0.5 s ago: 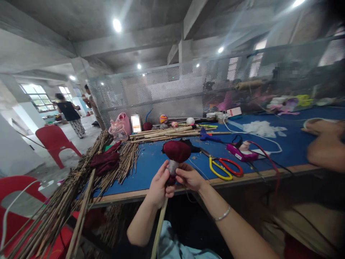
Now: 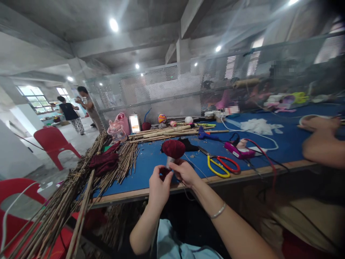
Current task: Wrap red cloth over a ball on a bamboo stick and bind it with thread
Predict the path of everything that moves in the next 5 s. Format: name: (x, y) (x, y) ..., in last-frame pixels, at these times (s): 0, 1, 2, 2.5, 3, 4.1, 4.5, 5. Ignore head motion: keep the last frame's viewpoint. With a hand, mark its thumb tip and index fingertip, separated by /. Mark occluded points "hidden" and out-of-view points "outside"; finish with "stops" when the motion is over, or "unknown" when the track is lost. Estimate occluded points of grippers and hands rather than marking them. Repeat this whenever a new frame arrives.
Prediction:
bamboo stick with red cloth-covered ball: (169, 169) (166, 176) (171, 172) (167, 168) (170, 168) (165, 170) stops
left hand: (172, 171)/(166, 167) (165, 166)/(167, 162) (168, 170)/(170, 176) (169, 170)/(170, 172) (167, 169)/(167, 168) (165, 172)/(166, 175) (165, 172)/(164, 173) (164, 171)/(163, 172)
right hand: (169, 164)/(171, 166) (168, 169)/(166, 169) (173, 165)/(173, 166) (169, 165)/(170, 167) (168, 166)/(171, 170) (168, 170)/(166, 167) (169, 168)/(167, 171) (167, 169)/(167, 172)

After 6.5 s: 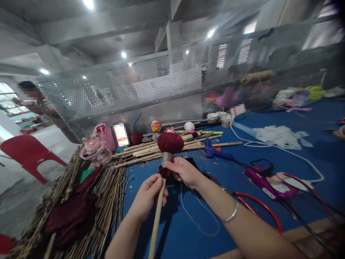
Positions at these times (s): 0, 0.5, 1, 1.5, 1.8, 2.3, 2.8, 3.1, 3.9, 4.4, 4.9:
bamboo stick with red cloth-covered ball: (165, 173) (162, 171) (163, 170) (169, 175) (170, 175) (167, 175) (161, 177) (163, 176) (159, 176) (163, 182) (166, 174)
gray binding thread: (193, 221) (187, 204) (191, 213) (193, 220) (195, 221) (194, 220) (192, 217) (192, 217) (195, 216) (195, 219) (196, 220)
left hand: (160, 176)/(164, 182) (157, 174)/(164, 184) (166, 169)/(164, 172) (166, 177)/(172, 193) (170, 184)/(164, 199) (169, 180)/(164, 173) (162, 174)/(162, 180) (161, 172)/(162, 183) (159, 171)/(160, 179) (159, 176)/(162, 192) (163, 172)/(167, 176)
right hand: (163, 162)/(167, 169) (161, 160)/(161, 166) (160, 166)/(163, 172) (167, 165)/(171, 171) (168, 166)/(173, 172) (165, 171)/(167, 175) (167, 173)/(171, 176) (167, 170)/(170, 173) (167, 172)/(172, 175) (168, 176)/(166, 174) (167, 172)/(171, 175)

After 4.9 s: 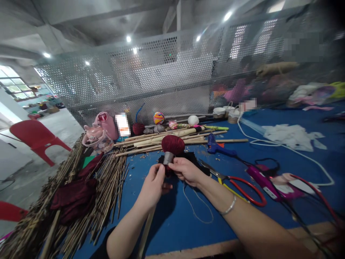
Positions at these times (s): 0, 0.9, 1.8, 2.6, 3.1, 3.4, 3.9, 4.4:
bamboo stick with red cloth-covered ball: (167, 165) (162, 172) (159, 170) (158, 170) (166, 173) (164, 169) (158, 167) (165, 170)
gray binding thread: (194, 212) (194, 204) (193, 203) (190, 203) (191, 204) (190, 205) (189, 198) (190, 201)
left hand: (164, 164)/(167, 168) (162, 170)/(159, 185) (164, 169)/(161, 171) (163, 168)/(160, 171) (164, 169)/(172, 182) (167, 172)/(164, 170) (159, 167)/(158, 170) (162, 169)/(167, 174)

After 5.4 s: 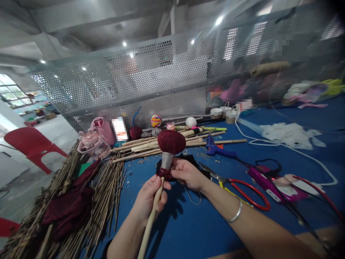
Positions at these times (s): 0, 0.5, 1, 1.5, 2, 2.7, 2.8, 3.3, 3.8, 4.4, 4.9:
bamboo stick with red cloth-covered ball: (164, 173) (162, 173) (157, 179) (161, 180) (157, 179) (164, 177) (165, 174) (159, 172) (166, 173) (158, 171) (166, 174)
gray binding thread: (193, 201) (190, 202) (162, 180) (165, 178) (188, 201) (189, 204) (191, 203) (189, 196) (189, 197) (164, 171) (169, 173)
left hand: (161, 176)/(164, 182) (163, 174)/(160, 172) (154, 174)/(160, 182) (159, 176)/(163, 187) (162, 175)/(160, 184) (166, 183)/(165, 177) (168, 182)/(163, 173) (159, 177)/(157, 179) (168, 180)/(165, 175) (160, 177)/(156, 175) (165, 178)/(168, 180)
right hand: (169, 173)/(166, 169) (163, 174)/(162, 174) (161, 181)/(162, 185) (164, 175)/(166, 179) (161, 181)/(166, 184) (166, 175)/(168, 178) (165, 172)/(168, 174) (167, 172)/(171, 172) (165, 172)/(166, 173) (167, 173)/(169, 174) (167, 174)/(167, 176)

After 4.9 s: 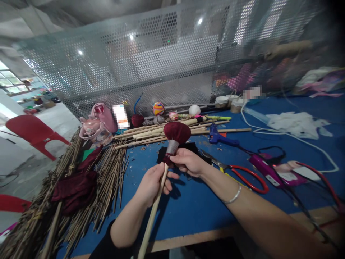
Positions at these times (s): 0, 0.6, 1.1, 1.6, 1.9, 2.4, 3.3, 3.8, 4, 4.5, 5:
bamboo stick with red cloth-covered ball: (169, 159) (156, 154) (167, 158) (165, 158) (159, 157) (167, 157) (161, 154) (167, 156) (165, 158) (166, 157) (159, 155)
gray binding thread: (172, 158) (162, 154) (170, 156) (166, 158) (164, 158) (169, 156) (165, 156) (169, 156) (167, 159) (167, 157) (163, 159)
left hand: (167, 162)/(170, 165) (160, 159)/(160, 162) (164, 162)/(171, 168) (168, 166)/(164, 161) (161, 161)/(158, 159) (166, 161)/(167, 165) (162, 159)/(160, 160) (165, 162)/(168, 165) (164, 162)/(167, 165) (167, 163)/(165, 163) (162, 160)/(158, 163)

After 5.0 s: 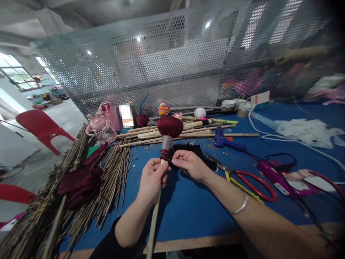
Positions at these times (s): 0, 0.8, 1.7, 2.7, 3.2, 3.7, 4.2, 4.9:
bamboo stick with red cloth-covered ball: (164, 155) (173, 157) (168, 158) (138, 148) (142, 149) (147, 151) (166, 160) (163, 157)
gray binding thread: (169, 160) (174, 156) (171, 160) (159, 126) (160, 83) (197, 171) (183, 212) (180, 190)
left hand: (168, 160)/(164, 163) (178, 169)/(169, 164) (171, 164)/(169, 163) (139, 150)/(145, 151) (144, 152)/(149, 153) (150, 153)/(154, 155) (170, 164)/(171, 168) (169, 163)/(161, 163)
right hand: (171, 160)/(175, 163) (170, 160)/(171, 160) (172, 162)/(174, 164) (177, 84)/(174, 95) outside/(163, 1) (220, 212)/(232, 230) (173, 146)/(167, 157) (169, 163)/(171, 168)

